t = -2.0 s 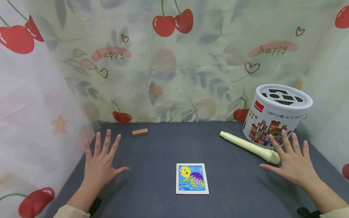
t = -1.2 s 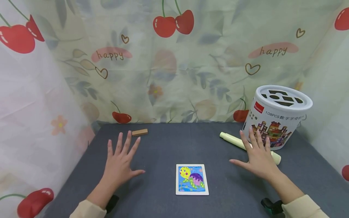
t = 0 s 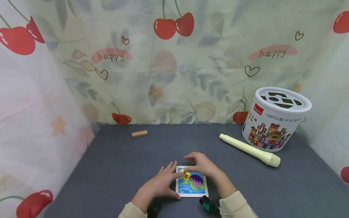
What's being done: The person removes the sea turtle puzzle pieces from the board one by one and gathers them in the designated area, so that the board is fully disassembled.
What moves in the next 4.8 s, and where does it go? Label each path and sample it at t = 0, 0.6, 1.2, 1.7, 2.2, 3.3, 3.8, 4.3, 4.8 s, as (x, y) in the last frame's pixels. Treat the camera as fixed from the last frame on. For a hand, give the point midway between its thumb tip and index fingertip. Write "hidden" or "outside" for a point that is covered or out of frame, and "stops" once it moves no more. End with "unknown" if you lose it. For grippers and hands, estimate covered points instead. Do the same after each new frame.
blue and yellow corner puzzle piece: (182, 171) (182, 171) (182, 172) (182, 173) (182, 172) (182, 172) (182, 172) (182, 171) (195, 166)
right hand: (184, 162) (181, 170) (182, 171) (182, 170) (181, 168) (181, 167) (180, 167) (181, 165) (194, 160)

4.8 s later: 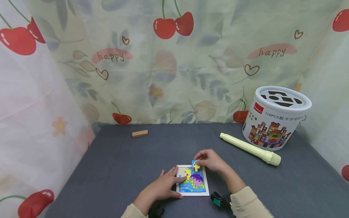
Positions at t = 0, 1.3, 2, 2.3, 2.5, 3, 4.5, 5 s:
blue and yellow corner puzzle piece: (196, 165) (214, 165) stops
right hand: (194, 159) (212, 160) (212, 160) (211, 162) (210, 165) (207, 161) (187, 167) (189, 165)

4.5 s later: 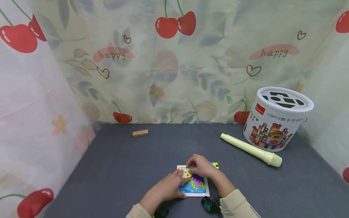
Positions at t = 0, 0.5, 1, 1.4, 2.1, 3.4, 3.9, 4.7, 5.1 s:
yellow and blue edge puzzle piece: (190, 171) (191, 170) (191, 170) (190, 170) (195, 164) (225, 164) stops
right hand: (187, 167) (189, 165) (191, 166) (191, 165) (196, 159) (224, 158) (225, 159) (223, 164) (222, 163)

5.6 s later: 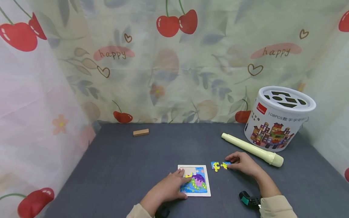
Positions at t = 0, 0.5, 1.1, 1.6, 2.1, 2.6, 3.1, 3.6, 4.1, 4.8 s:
blue and purple corner puzzle piece: (200, 171) (200, 171) (200, 171) (200, 171) (199, 171) (199, 170) (199, 170) (208, 168) (228, 164) (239, 164)
right hand: (224, 161) (207, 161) (196, 168) (196, 168) (197, 168) (197, 166) (198, 167) (206, 163) (225, 160) (235, 158)

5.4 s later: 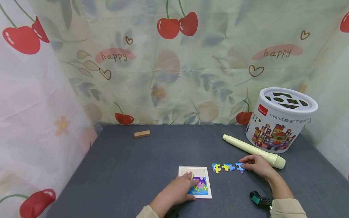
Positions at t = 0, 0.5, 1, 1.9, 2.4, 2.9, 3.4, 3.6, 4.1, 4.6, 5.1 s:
right hand: (237, 161) (236, 162) (237, 162) (236, 160) (216, 160) (192, 170) (186, 176) stops

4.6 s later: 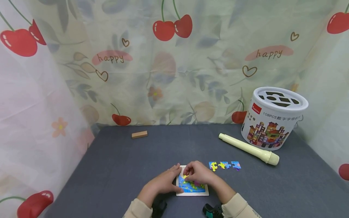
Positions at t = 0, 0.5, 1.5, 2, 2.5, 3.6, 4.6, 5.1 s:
blue puzzle piece with yellow turtle chin: (183, 179) (183, 180) (195, 176) (210, 176) (215, 177) stops
right hand: (184, 175) (184, 175) (194, 170) (209, 170) (214, 171) (215, 174) (215, 174) (213, 171)

